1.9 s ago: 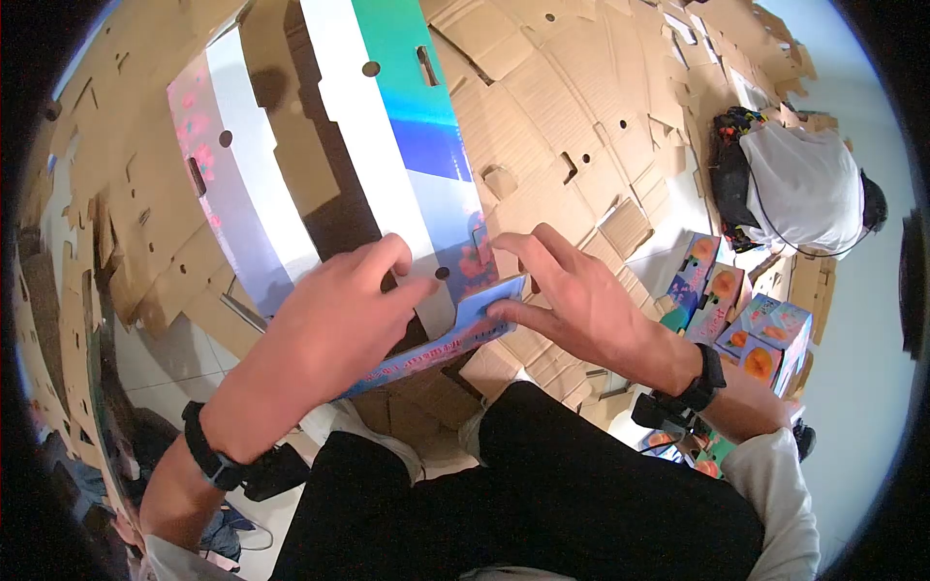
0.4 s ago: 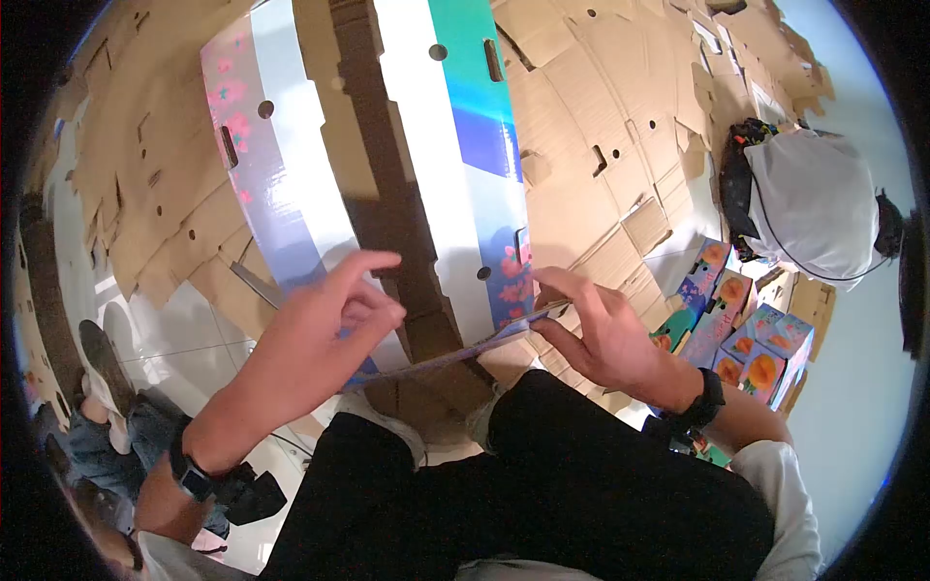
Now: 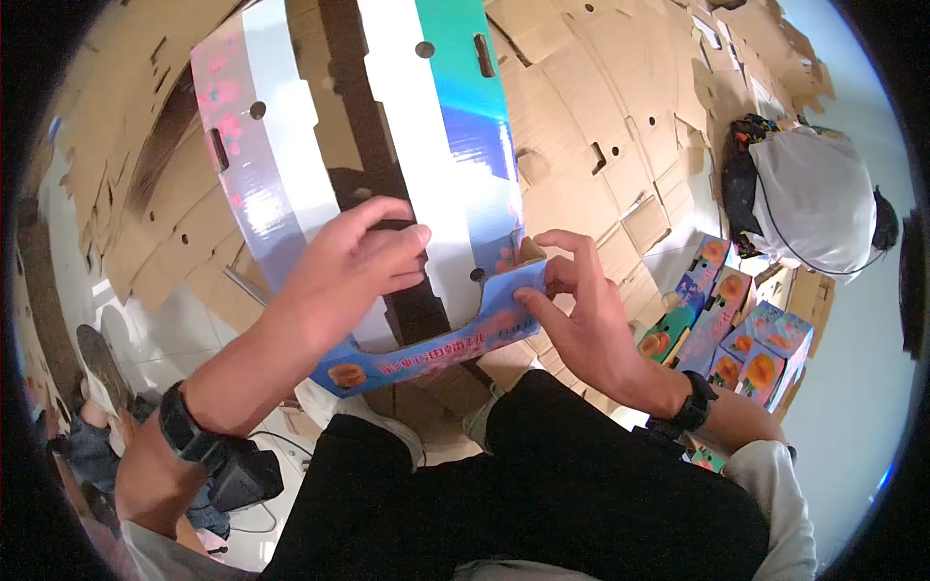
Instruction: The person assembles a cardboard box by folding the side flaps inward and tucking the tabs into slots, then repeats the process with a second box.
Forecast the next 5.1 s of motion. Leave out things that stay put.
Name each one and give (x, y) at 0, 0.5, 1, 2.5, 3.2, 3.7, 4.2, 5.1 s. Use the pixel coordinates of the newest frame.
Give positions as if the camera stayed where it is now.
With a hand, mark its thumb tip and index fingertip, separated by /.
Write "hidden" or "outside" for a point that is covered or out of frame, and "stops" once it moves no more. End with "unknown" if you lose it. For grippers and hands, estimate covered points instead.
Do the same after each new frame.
colorful printed cardboard fruit box: (371, 189) (370, 186) (365, 194) (373, 199) (366, 210) (362, 222) (365, 231) (361, 208)
left hand: (424, 230)/(424, 221) (436, 226)/(439, 232) (433, 228)/(434, 234) (449, 242)/(444, 242) (365, 262)/(388, 276) (275, 361)/(304, 380) (297, 389)/(302, 391) (297, 366)/(291, 357)
right hand: (520, 295)/(540, 241) (524, 279)/(536, 239) (518, 266)/(531, 245) (527, 274)/(537, 285) (533, 280)/(541, 267) (556, 376)/(536, 361) (519, 421)/(507, 374) (480, 339)/(492, 324)

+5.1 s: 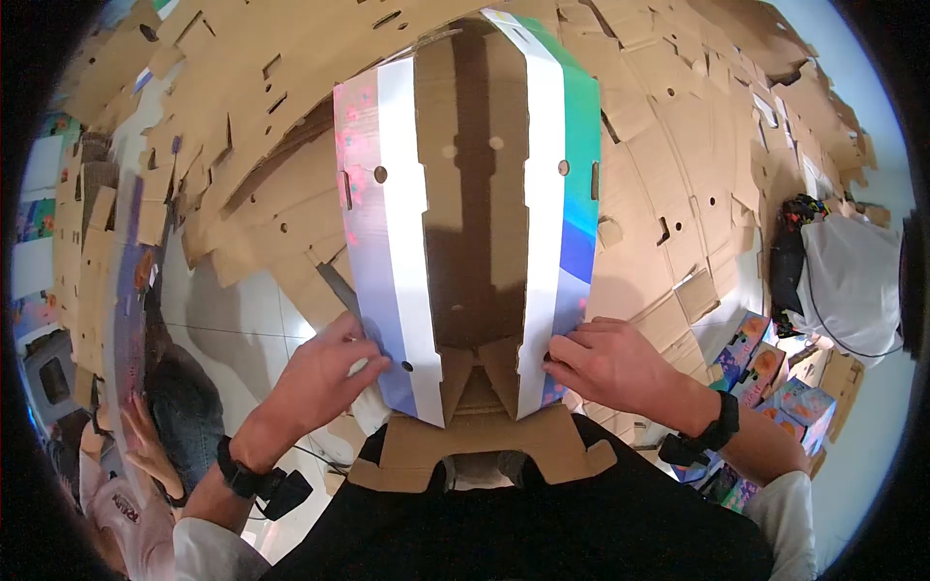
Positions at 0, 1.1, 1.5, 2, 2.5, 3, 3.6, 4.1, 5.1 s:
colorful printed cardboard fruit box: (472, 240) (478, 238) (481, 230) (468, 215) (470, 209) (468, 213) (474, 232) (481, 231) (474, 237)
left hand: (379, 365)/(375, 356) (424, 216)/(419, 217) (446, 213)/(432, 218) (415, 288)/(435, 239) (453, 312)/(453, 308) (446, 303)/(441, 306) (377, 409)/(407, 378) (405, 407)/(377, 363) (401, 402)/(385, 333)
right hand: (552, 370)/(565, 357) (551, 368)/(565, 356) (543, 365)/(560, 353) (455, 206)/(469, 206) (449, 186)/(466, 196) (468, 230)/(467, 224) (575, 369)/(548, 355) (560, 408)/(566, 333) (578, 327)/(582, 300)

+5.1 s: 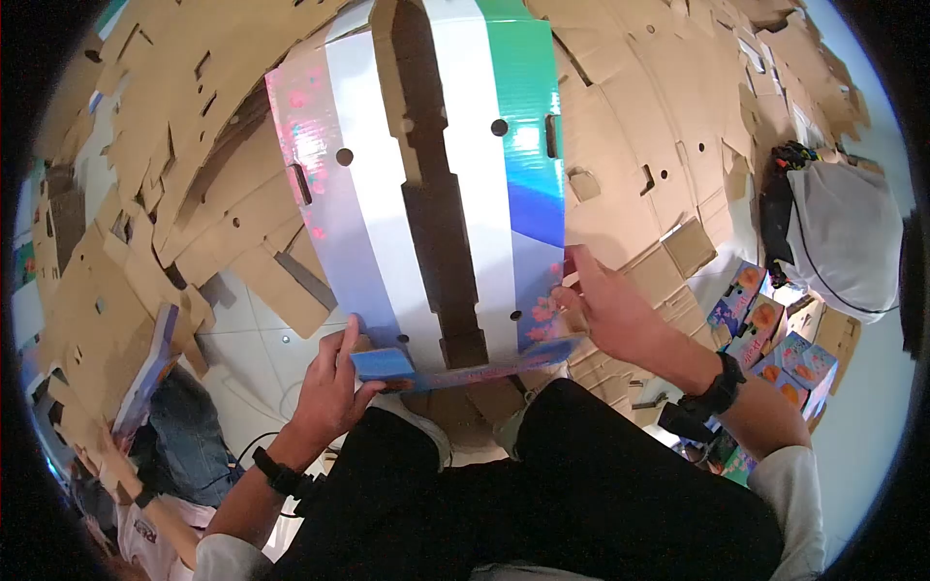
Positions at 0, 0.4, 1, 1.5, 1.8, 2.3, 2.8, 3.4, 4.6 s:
colorful printed cardboard fruit box: (433, 203) (433, 202) (439, 201) (438, 205) (435, 202) (436, 203) (445, 269) (447, 255) (463, 282)
left hand: (378, 387)/(350, 318) (379, 385)/(346, 318) (365, 366)/(352, 328) (368, 350)/(355, 331) (370, 351)/(360, 346) (379, 328)/(334, 271) (368, 390)/(348, 333) (218, 114)/(269, 97) (367, 278)/(377, 182)
right hand: (558, 292)/(560, 261) (563, 294)/(565, 277) (578, 335)/(579, 286) (564, 334)/(559, 311) (562, 330)/(563, 315) (545, 297)/(560, 226) (587, 306)/(572, 279) (620, 30)/(534, 48) (556, 231)/(556, 168)

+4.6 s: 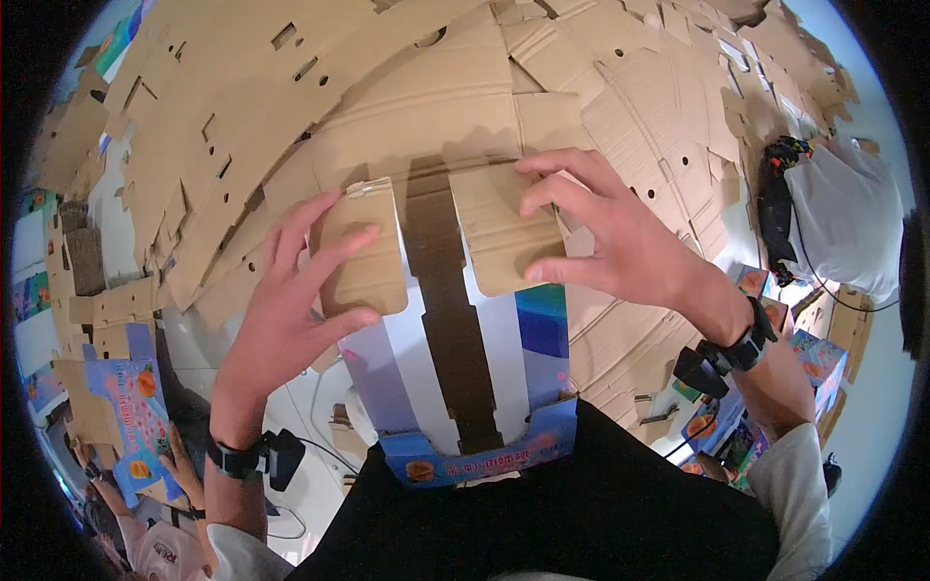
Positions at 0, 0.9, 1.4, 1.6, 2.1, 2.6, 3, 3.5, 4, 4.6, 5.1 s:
colorful printed cardboard fruit box: (453, 320) (454, 324) (455, 322) (454, 323) (455, 319) (457, 302) (452, 296) (449, 287) (446, 295) stops
flat brown die-cut cardboard sheet: (232, 80) (232, 80) (232, 80) (232, 80) (232, 80) (232, 80) (232, 80) (232, 80) (232, 80) (200, 95) (217, 76)
left hand: (372, 319)/(374, 237) (365, 326)/(384, 221) (371, 312)/(375, 192) (380, 310)/(389, 194) (368, 294)/(392, 218) (364, 263)/(415, 212) (360, 209)/(396, 176) (380, 150)/(366, 139) (306, 298)/(308, 278) (218, 202)/(247, 205) (193, 180)/(221, 173)
right hand: (533, 269)/(529, 212) (525, 282)/(502, 181) (475, 275)/(453, 193) (467, 241)/(449, 183) (472, 262)/(441, 197) (602, 35)/(595, 35) (575, 76)/(588, 58) (561, 71)/(571, 47) (565, 57)/(578, 73) (565, 68)/(573, 77) (576, 68)/(599, 48)

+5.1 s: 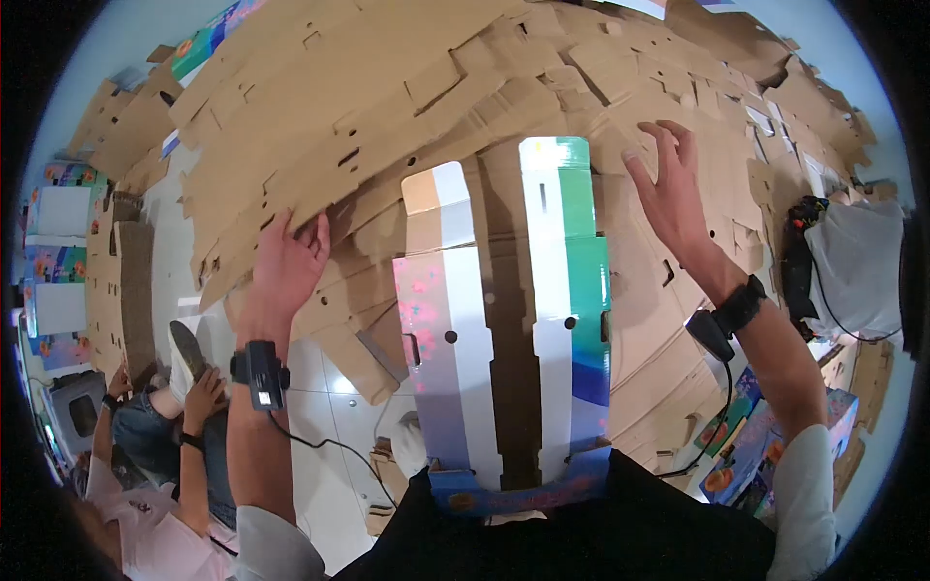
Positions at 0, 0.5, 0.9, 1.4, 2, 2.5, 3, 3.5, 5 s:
colorful printed cardboard fruit box: (509, 341) (509, 336) (619, 291) (651, 343) (643, 338) (627, 347) (640, 352) (629, 352) (575, 285)
flat brown die-cut cardboard sheet: (320, 116) (322, 143) stops
left hand: (283, 205)/(310, 205) (406, 305)/(403, 287) (508, 400)/(486, 311) (465, 345)/(474, 323) (450, 353)/(451, 326) (468, 402)/(502, 378) (493, 394)/(526, 379) (519, 404)/(525, 378) (330, 245)/(383, 209)
right hand: (626, 155)/(644, 136) (579, 312)/(584, 279) (685, 251)/(676, 208) (703, 278)/(691, 254) (629, 402)/(639, 363) (598, 437)/(583, 422) (605, 182)/(612, 182) (598, 266)/(597, 260) (617, 60)/(582, 39)

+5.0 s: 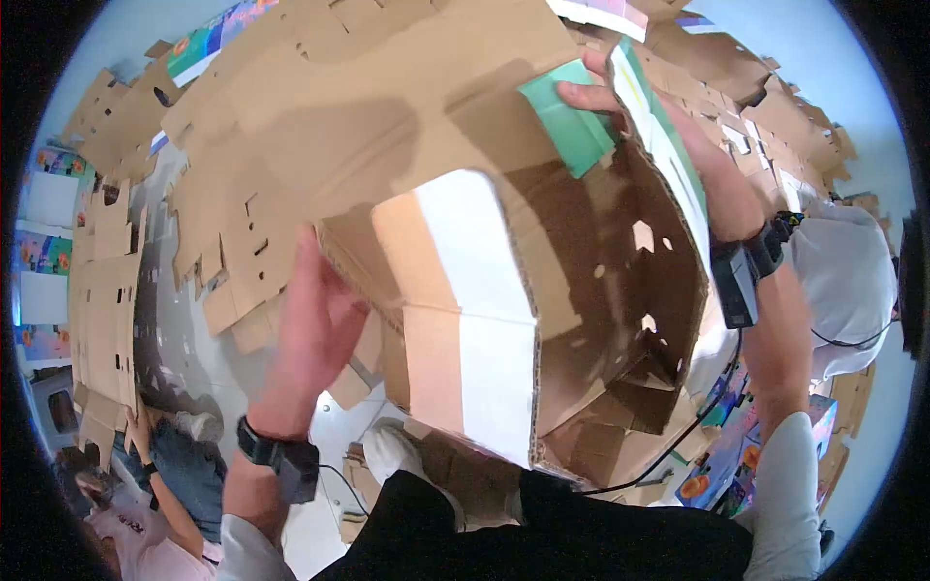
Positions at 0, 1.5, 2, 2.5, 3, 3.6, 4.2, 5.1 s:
colorful printed cardboard fruit box: (538, 290) (460, 309) (445, 313) (447, 327) (445, 327) (440, 318) (432, 313) (631, 252)
left hand: (314, 247)/(363, 217) (296, 165)/(312, 156) (290, 175)/(291, 158) (293, 211)/(318, 201) (296, 231)/(333, 220) (302, 238)/(336, 229) (295, 240)/(333, 229) (386, 269)/(434, 262)
right hand: (583, 84)/(554, 63) (521, 140)/(523, 119) (500, 146)/(507, 122) (500, 155)/(494, 145) (523, 144)/(499, 159) (532, 164)/(506, 188) (509, 284)/(521, 211) (824, 157)/(799, 144)

